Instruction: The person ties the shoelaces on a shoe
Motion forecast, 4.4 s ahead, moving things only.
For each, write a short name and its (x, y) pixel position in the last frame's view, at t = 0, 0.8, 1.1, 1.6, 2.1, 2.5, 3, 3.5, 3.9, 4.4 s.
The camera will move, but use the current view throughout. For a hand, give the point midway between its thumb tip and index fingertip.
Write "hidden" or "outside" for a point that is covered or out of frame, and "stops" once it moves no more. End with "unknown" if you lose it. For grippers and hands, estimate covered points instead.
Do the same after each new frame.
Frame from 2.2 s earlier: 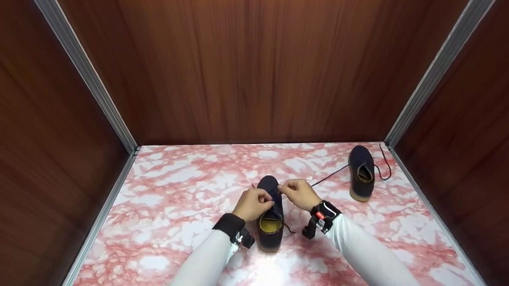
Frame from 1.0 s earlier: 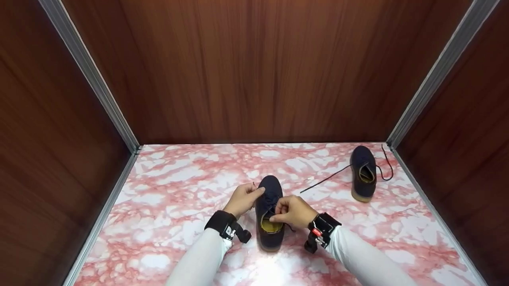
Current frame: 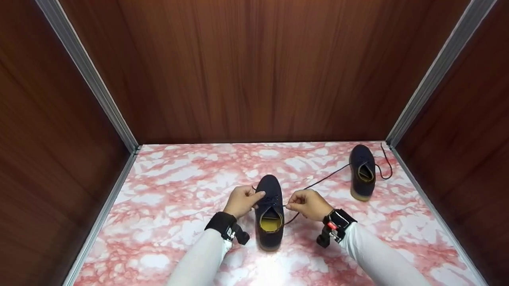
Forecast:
left hand: (262, 194) (270, 199) (271, 198) (271, 199) (270, 202) (270, 204) (271, 206) (266, 196) (272, 195) (270, 197)
right hand: (292, 205) (287, 197) (282, 196) (278, 197) (279, 197) (281, 201) (281, 200) (279, 199) (280, 200) (284, 200)

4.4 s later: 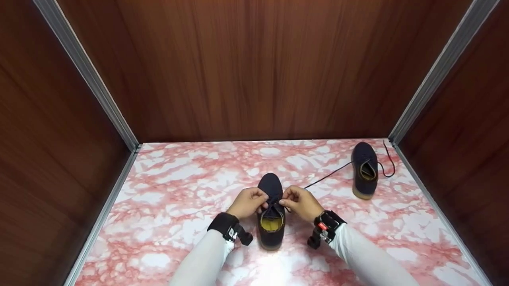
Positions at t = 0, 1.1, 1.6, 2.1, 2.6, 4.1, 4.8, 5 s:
left hand: (271, 196) (265, 195) (260, 193) (250, 196) (254, 198) (261, 200) stops
right hand: (285, 199) (279, 206) (290, 195) (299, 196) (294, 203) (296, 200) (302, 196) (302, 198)

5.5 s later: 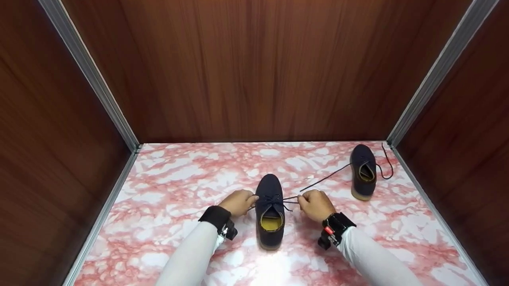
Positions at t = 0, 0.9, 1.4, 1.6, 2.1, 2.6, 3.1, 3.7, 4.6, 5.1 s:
left hand: (259, 199) (248, 199) (250, 207) (251, 208) (251, 207) (252, 206) (255, 207) (253, 204) (263, 210) (265, 215)
right hand: (305, 201) (309, 197) (307, 203) (308, 203) (308, 204) (304, 205) (304, 205) (307, 203) (286, 214) (284, 219)

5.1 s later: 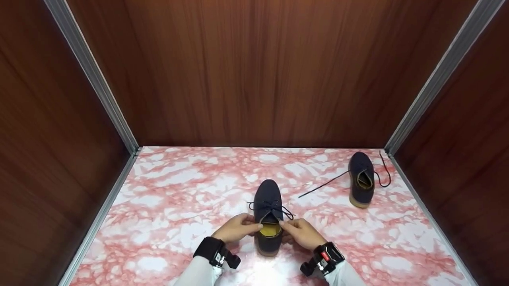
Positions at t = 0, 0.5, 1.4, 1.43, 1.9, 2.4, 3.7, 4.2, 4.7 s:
navy lace-up shoe with yellow lining: (268, 218) (268, 217) (260, 201) (259, 199) (249, 187) (245, 178) (239, 172) stops
left hand: (263, 221) (265, 224) (257, 207) (256, 205) (245, 189) (241, 184) (233, 181) stops
right hand: (282, 225) (281, 225) (272, 208) (271, 207) (260, 191) (257, 185) (255, 189) stops

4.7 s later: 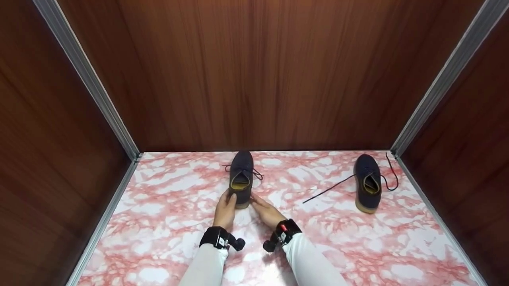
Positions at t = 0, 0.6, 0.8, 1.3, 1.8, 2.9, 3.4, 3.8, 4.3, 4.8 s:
navy lace-up shoe with yellow lining: (367, 184) (367, 184) (367, 184) (367, 184) (367, 184) (369, 183) (368, 184) (356, 176) (324, 177) (301, 191)
left hand: (236, 188) (236, 188) (235, 189) (238, 188) (263, 194) (290, 199) (289, 198) (292, 199) (293, 201) (293, 196)
right hand: (255, 195) (256, 194) (260, 193) (289, 178) (341, 164) (382, 185) (386, 192) (374, 188) (345, 189) (321, 203)

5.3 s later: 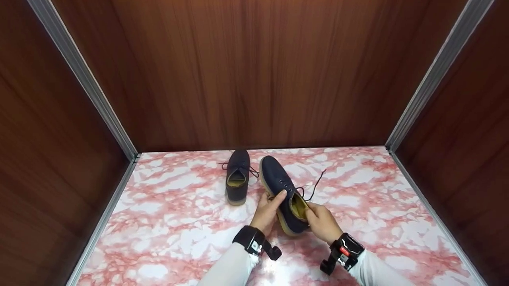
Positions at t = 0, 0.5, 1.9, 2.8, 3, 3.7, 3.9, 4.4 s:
navy lace-up shoe with yellow lining: (283, 196) (278, 201) (285, 220) (274, 212) stops
left hand: (286, 187) (284, 195) (266, 201) (268, 203) (269, 204) (266, 199) (259, 197) (251, 190)
right hand: (305, 206) (298, 200) (298, 203) (289, 196) (291, 199) (295, 198) (297, 193) (298, 193)

